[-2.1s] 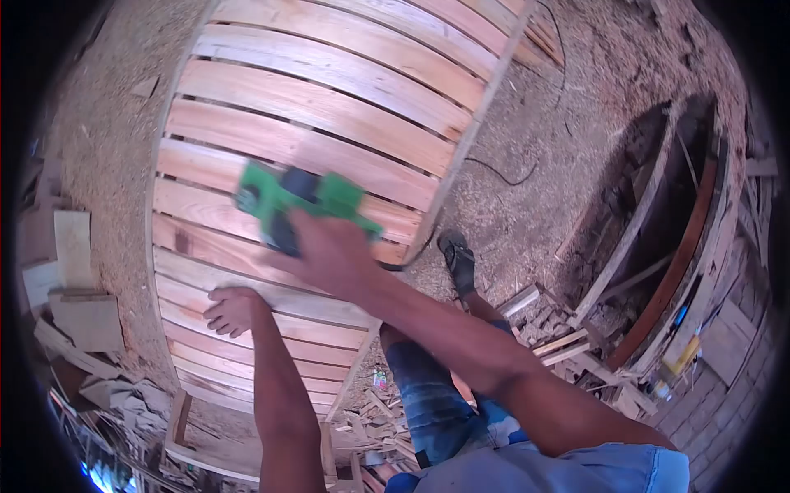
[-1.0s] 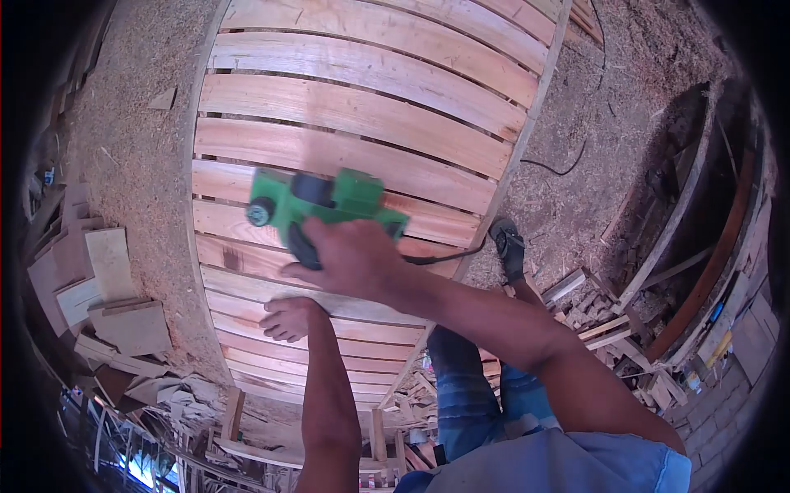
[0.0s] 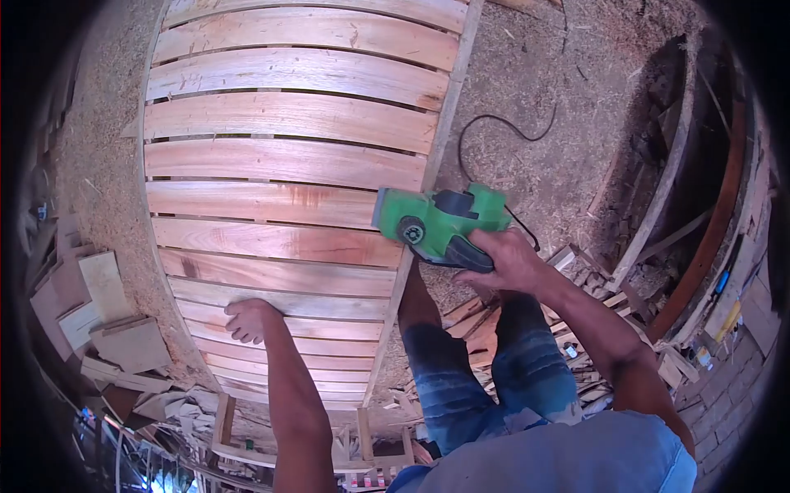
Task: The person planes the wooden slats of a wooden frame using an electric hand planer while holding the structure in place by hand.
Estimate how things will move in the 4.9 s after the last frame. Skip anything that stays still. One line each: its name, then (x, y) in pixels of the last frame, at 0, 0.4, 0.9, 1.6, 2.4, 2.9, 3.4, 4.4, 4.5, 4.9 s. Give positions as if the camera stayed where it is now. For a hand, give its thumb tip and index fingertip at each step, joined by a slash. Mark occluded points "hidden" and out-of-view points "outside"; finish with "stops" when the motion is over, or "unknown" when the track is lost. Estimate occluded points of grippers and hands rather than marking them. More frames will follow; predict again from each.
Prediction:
green electric hand planer: (442, 226) (324, 204) (180, 199) (426, 250) (181, 243) (151, 232) (421, 217) (137, 233) (167, 247) (261, 238)
left hand: (227, 309)/(234, 326) (227, 310)/(231, 327) (227, 310)/(229, 329) (226, 309)/(225, 331) (223, 314)/(221, 335) (227, 308)/(224, 330) (228, 307)/(226, 330) (224, 312)/(221, 334) stops
right hand: (459, 285)/(478, 249) (317, 271)/(346, 233) (146, 267)/(168, 229) (446, 297)/(457, 264) (183, 262)/(201, 235) (135, 257)/(149, 220) (447, 261)/(459, 235) (117, 252)/(135, 210) (158, 269)/(172, 224) (282, 274)/(291, 251)

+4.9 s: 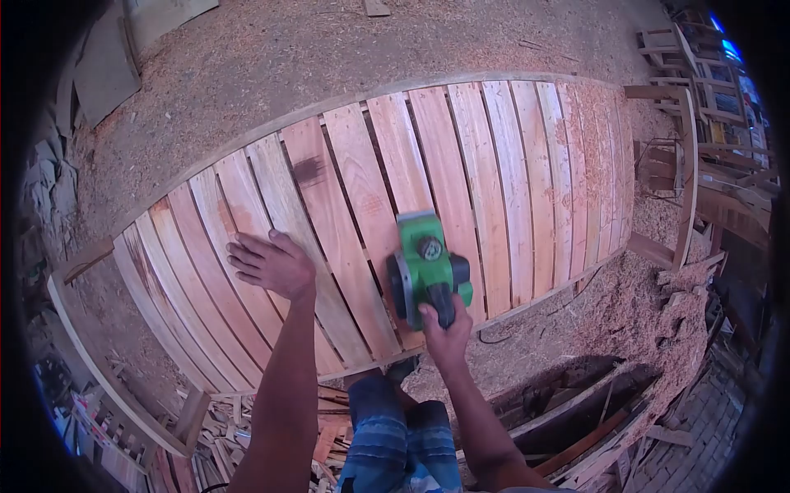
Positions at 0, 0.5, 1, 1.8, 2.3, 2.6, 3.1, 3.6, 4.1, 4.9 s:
green electric hand planer: (428, 271) (407, 88) (493, 341) (545, 366) (555, 349) (542, 350) (531, 364) (527, 371) (514, 376) (504, 348)
left hand: (273, 232)/(237, 234) (271, 231)/(236, 234) (270, 232)/(236, 235) (549, 202)/(553, 172) (506, 306)/(522, 285) (470, 336)/(485, 315) (427, 366)/(440, 342) (418, 370)/(428, 345) (412, 377)/(416, 351) (356, 298)/(275, 281)
right hand: (419, 307)/(434, 301) (377, 82)/(411, 90) (490, 351)/(497, 338) (545, 385)/(543, 381) (555, 366)/(551, 363) (540, 369)/(540, 363) (531, 380)/(528, 378) (527, 382)/(523, 384) (515, 388)/(512, 387) (513, 380)/(520, 358)

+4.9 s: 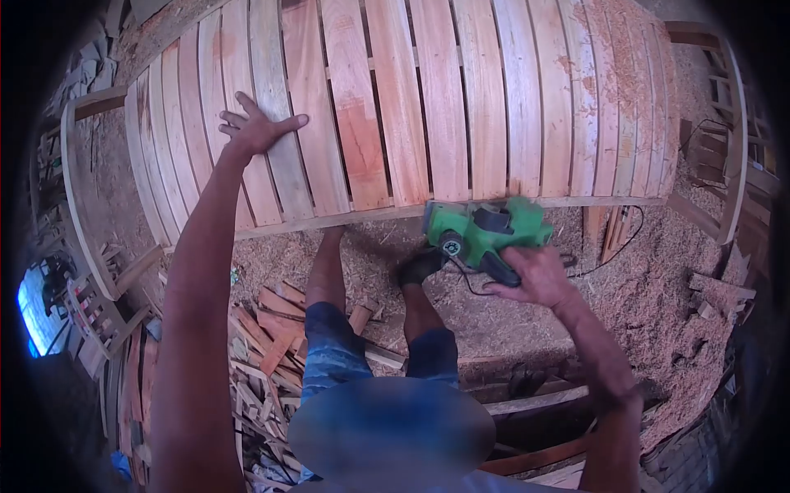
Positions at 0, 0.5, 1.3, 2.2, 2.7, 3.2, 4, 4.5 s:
green electric hand planer: (484, 234) (411, 214) (447, 217) (270, 230) (283, 267) (331, 253) (276, 112) (259, 29)
left hand: (307, 120)/(236, 97) (308, 121)/(236, 98) (308, 121)/(238, 99) (306, 120)/(238, 97) (304, 120)/(238, 96) (253, 114)/(196, 120) (235, 111)/(184, 132) (236, 111)/(185, 133)
right hand: (489, 289)/(506, 258) (413, 275)/(430, 240) (461, 274)/(472, 237) (260, 269)/(261, 258) (259, 306)/(287, 288) (310, 287)/(333, 287) (259, 132)/(279, 141) (245, 31)/(271, 43)

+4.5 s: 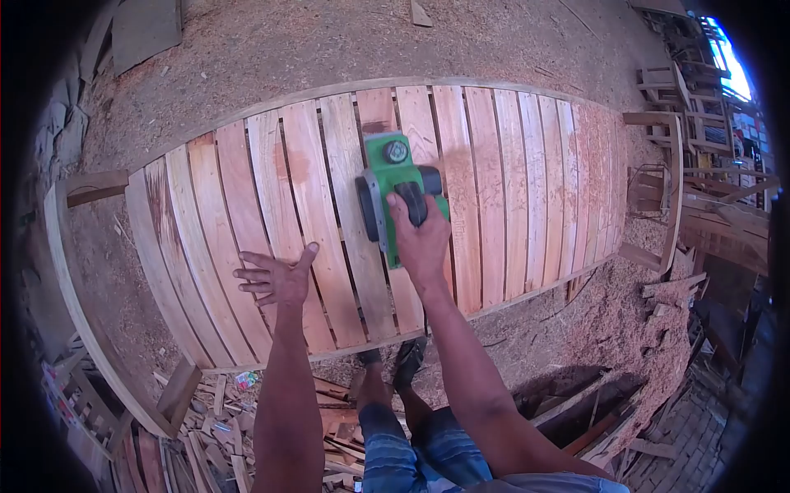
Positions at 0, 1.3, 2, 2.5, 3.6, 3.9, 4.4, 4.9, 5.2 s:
green electric hand planer: (400, 195) (422, 330) (407, 226) (387, 129) (381, 312) (365, 249) (340, 155) (367, 268) (390, 360)
right hand: (391, 197)/(407, 210) (412, 363)/(425, 359) (395, 239)/(409, 249) (376, 95)/(398, 109) (372, 342)/(386, 341) (351, 270)/(371, 277) (318, 139)/(349, 151) (348, 259)/(372, 246) (382, 391)/(396, 385)

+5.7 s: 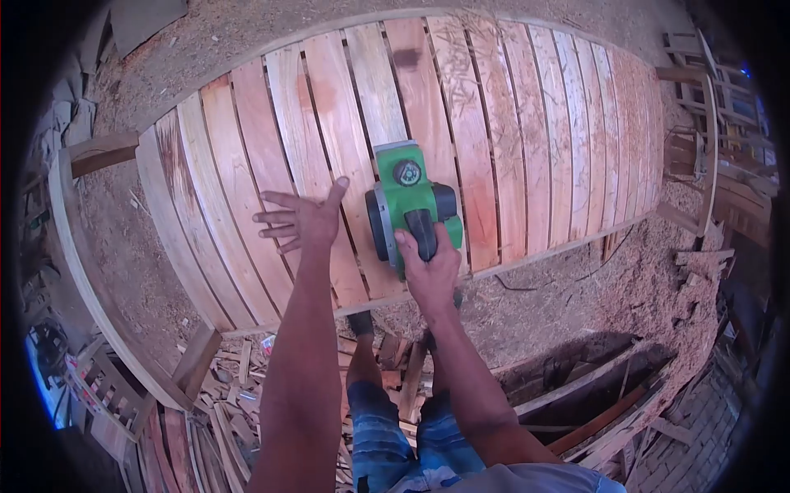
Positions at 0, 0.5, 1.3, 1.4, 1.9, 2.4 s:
green electric hand planer: (411, 207) (382, 90) (394, 92) (426, 168) (498, 285) (498, 325)
right hand: (398, 232)/(416, 240) (363, 86)/(392, 105) (368, 64)/(397, 73) (414, 164)/(430, 158) (492, 298)/(497, 292) (507, 331)/(487, 319)

